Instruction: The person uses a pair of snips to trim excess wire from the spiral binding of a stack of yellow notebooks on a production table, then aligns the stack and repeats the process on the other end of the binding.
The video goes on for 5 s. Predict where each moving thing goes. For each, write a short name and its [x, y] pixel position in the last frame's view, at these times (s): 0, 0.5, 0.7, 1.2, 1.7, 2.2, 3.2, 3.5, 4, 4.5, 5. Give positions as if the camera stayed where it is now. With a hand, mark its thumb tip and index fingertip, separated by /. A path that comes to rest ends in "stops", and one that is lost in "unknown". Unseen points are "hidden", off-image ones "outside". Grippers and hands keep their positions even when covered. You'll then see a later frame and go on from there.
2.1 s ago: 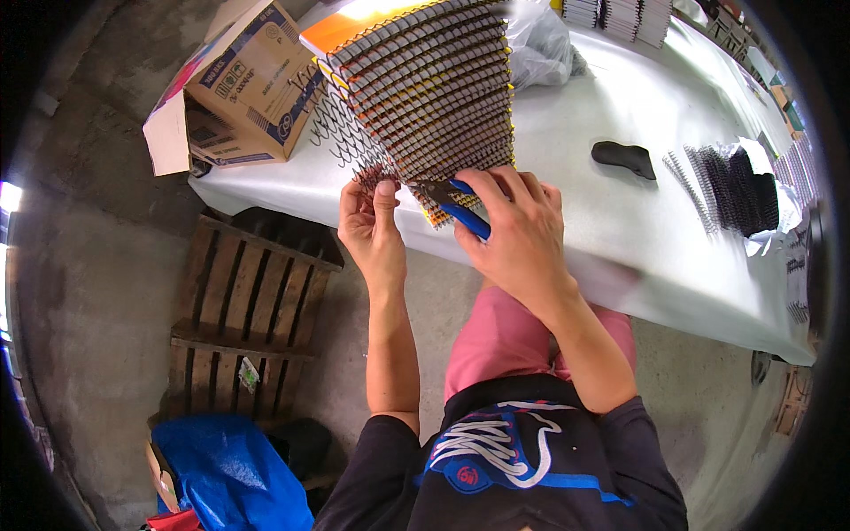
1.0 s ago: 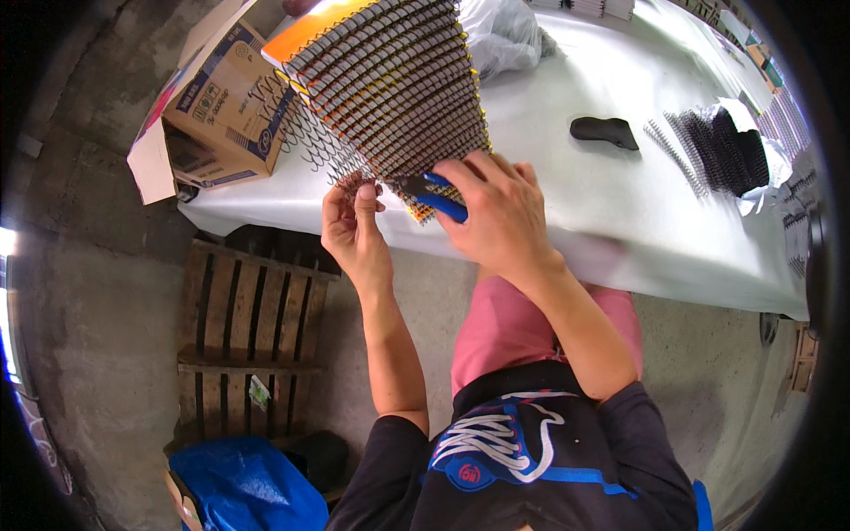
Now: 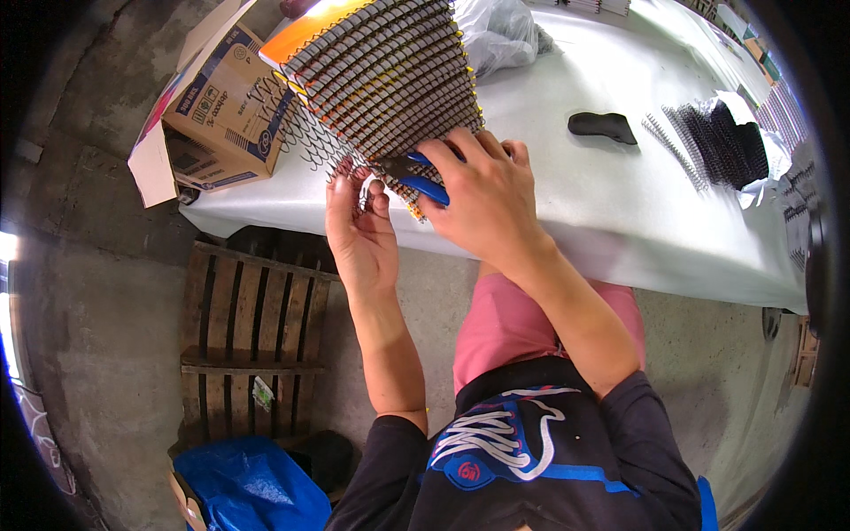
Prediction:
blue-handled snips: [416, 175] [413, 178] [423, 174] [412, 166] [410, 170] [409, 165] [399, 154] [400, 156] [392, 153] [399, 147] [382, 148]
bunch of black spiral wire offcuts: [359, 190] [348, 199] [345, 198] [341, 198] [345, 198] [339, 192] [322, 177] [325, 183] [320, 186] [315, 185] [312, 187]
left hand: [334, 182]/[347, 165] [362, 171]/[347, 157] [358, 174]/[344, 157] [350, 177]/[349, 163] [348, 176]/[351, 162] [342, 175]/[347, 158] [322, 161]/[330, 154] [336, 158]/[334, 148] [340, 165]/[330, 144] [322, 164]/[322, 145] [321, 162]/[317, 142]
right hand: [426, 189]/[431, 161] [428, 191]/[432, 167] [431, 192]/[435, 162] [427, 183]/[433, 151] [418, 182]/[429, 163] [416, 182]/[427, 150] [416, 174]/[415, 135] [423, 170]/[422, 147] [410, 173]/[406, 133] [414, 162]/[410, 122] [395, 165]/[402, 138]

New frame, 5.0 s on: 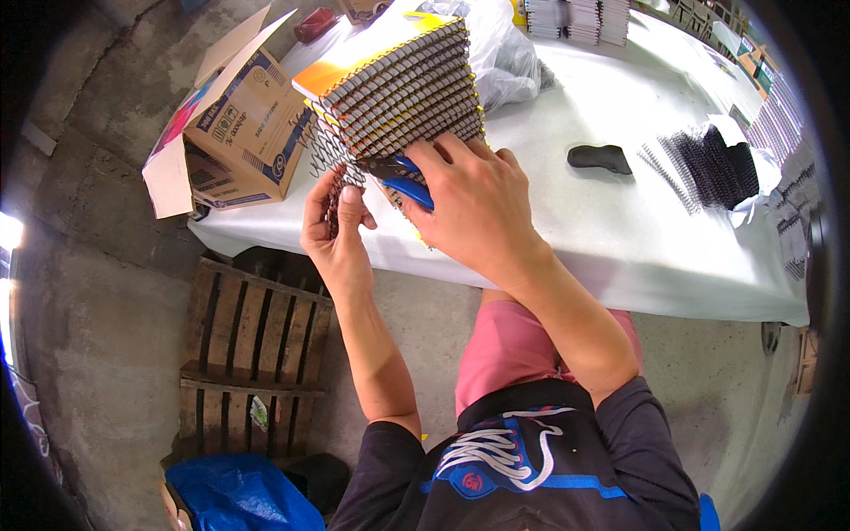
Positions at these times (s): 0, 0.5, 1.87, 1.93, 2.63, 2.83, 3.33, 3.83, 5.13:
blue-handled snips: [401, 178] [456, 202] [466, 203] [467, 199] [402, 186] [412, 180] [403, 177] [406, 164] [393, 156]
bunch of black spiral wire offcuts: [335, 210] [322, 221] hidden hidden hidden hidden hidden hidden hidden
bunch of black spiral wire offcuts: hidden hidden hidden [326, 152] [325, 162] [325, 160] [322, 170] stops
left hand: [345, 187]/[340, 168] [324, 209]/[327, 198] [349, 166]/[322, 144] [337, 154]/[332, 144] [334, 153]/[331, 147] [335, 152]/[335, 145] [326, 156]/[331, 150] [326, 159]/[316, 140] [329, 160]/[323, 144]
right hand: [412, 194]/[420, 169] [464, 215]/[463, 182] [493, 239]/[472, 180] [478, 222]/[455, 159] [414, 201]/[415, 170] [422, 195]/[428, 162] [415, 189]/[425, 157] [418, 183]/[431, 152] [408, 164]/[418, 139]

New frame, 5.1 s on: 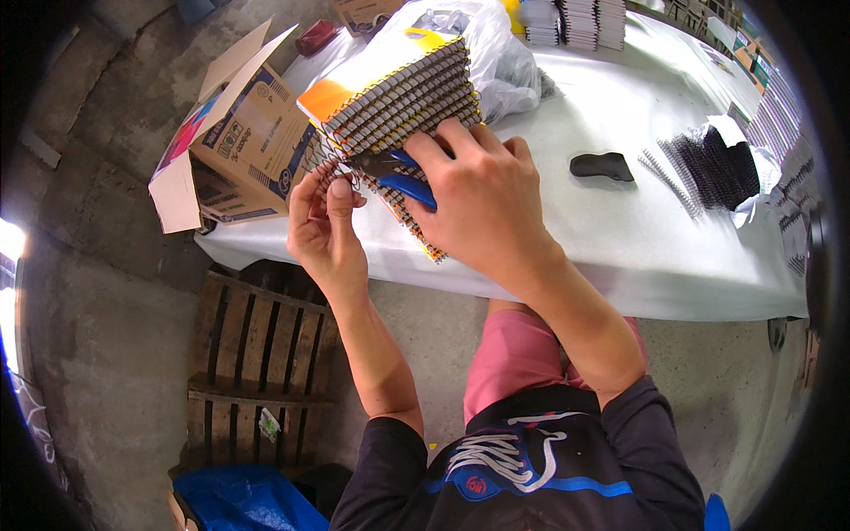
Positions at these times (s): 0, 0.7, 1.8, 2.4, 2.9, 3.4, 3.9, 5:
blue-handled snips: [398, 175] [415, 157] [420, 146] [411, 153] [394, 144] [467, 160] [580, 249] [416, 151]
bunch of black spiral wire offcuts: [325, 192] [315, 207] [310, 193] [308, 197] [300, 195] [236, 203] hidden hidden
left hand: [337, 180]/[330, 163] [272, 194]/[305, 160] [327, 154]/[321, 140] [321, 160]/[307, 142] [316, 157]/[307, 136] [231, 182]/[225, 162] [361, 35]/[372, 33] [307, 108]/[357, 88]
right hand: [414, 182]/[422, 158] [429, 178]/[429, 132] [436, 169]/[430, 115] [417, 174]/[422, 130] [408, 164]/[409, 112] [461, 175]/[460, 134] [575, 254]/[585, 232] [417, 179]/[398, 134]

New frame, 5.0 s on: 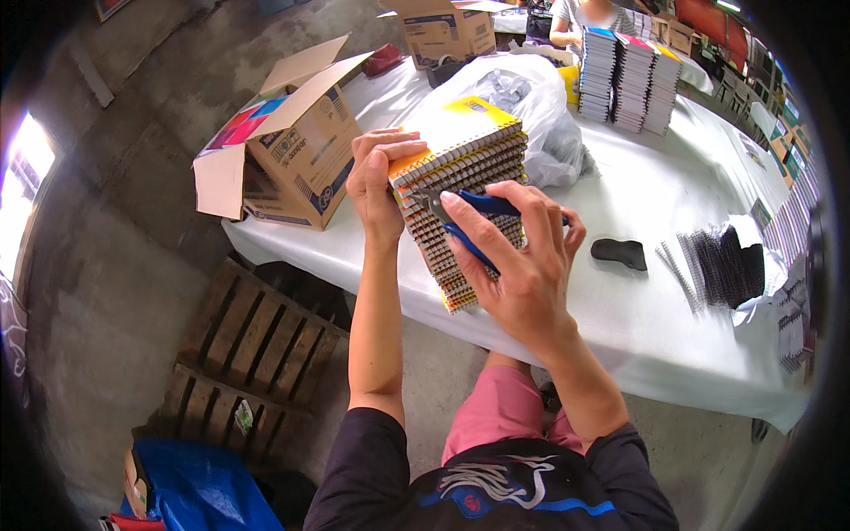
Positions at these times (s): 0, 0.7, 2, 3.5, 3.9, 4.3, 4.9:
blue-handled snips: [462, 220] [445, 249] [448, 235] [446, 253] [443, 272] [451, 258] [442, 255]
right hand: [457, 244]/[452, 203] [448, 238]/[434, 228] [445, 251]/[447, 209] [443, 266]/[448, 227] [438, 269]/[431, 258] [447, 269]/[453, 230] [430, 266]/[442, 231]

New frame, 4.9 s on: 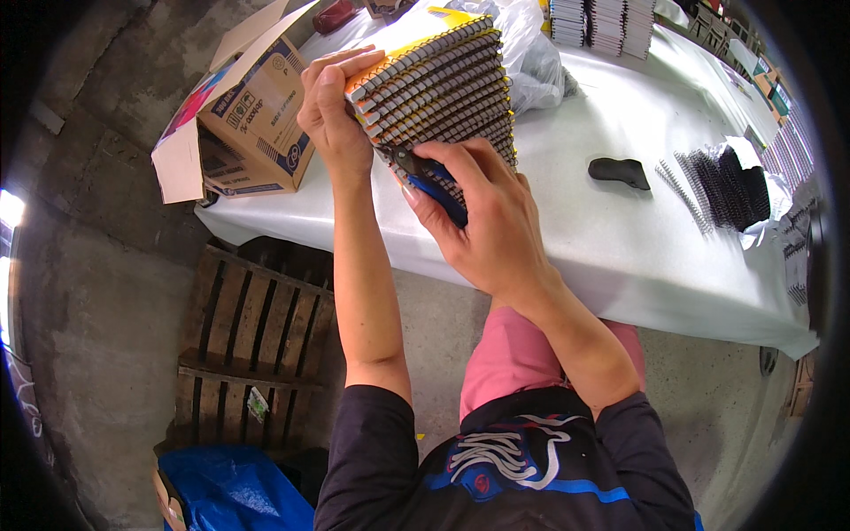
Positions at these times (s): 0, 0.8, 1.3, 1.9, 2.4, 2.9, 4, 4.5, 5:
blue-handled snips: [429, 182] [445, 194] [429, 177] [427, 200] [433, 214] [426, 182] [439, 217] [431, 199] [448, 206]
left hand: [326, 70]/[378, 55] [324, 70]/[374, 53] [324, 68]/[375, 55] [326, 71]/[377, 56] [321, 71]/[372, 56] [316, 71]/[368, 54] [317, 69]/[373, 53] [313, 69]/[358, 50] [311, 68]/[353, 49]
right hand: [417, 198]/[425, 154] [432, 208]/[448, 163] [433, 195]/[429, 158] [415, 208]/[423, 180] [421, 201]/[422, 202] [420, 200]/[428, 186] [422, 210]/[433, 187] [426, 212]/[435, 186] [442, 218]/[451, 179]

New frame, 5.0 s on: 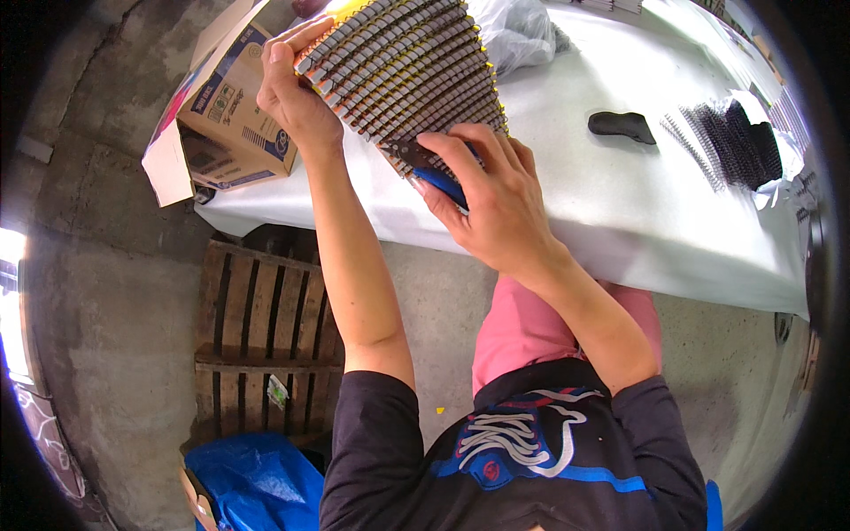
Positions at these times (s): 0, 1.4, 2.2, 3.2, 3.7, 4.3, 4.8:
blue-handled snips: [432, 173] [439, 184] [442, 181] [437, 192] [443, 191] [452, 193] [434, 198]
left hand: [268, 51]/[314, 25] [253, 56]/[300, 26] [247, 59]/[297, 25] [248, 55]/[293, 23] [248, 58]/[293, 25] [244, 64]/[288, 25] [241, 67]/[280, 28]
right hand: [427, 186]/[431, 143] [430, 193]/[441, 160] [432, 197]/[441, 162] [428, 196]/[428, 185] [432, 207]/[439, 172] [435, 205]/[442, 178] [426, 213]/[429, 206]

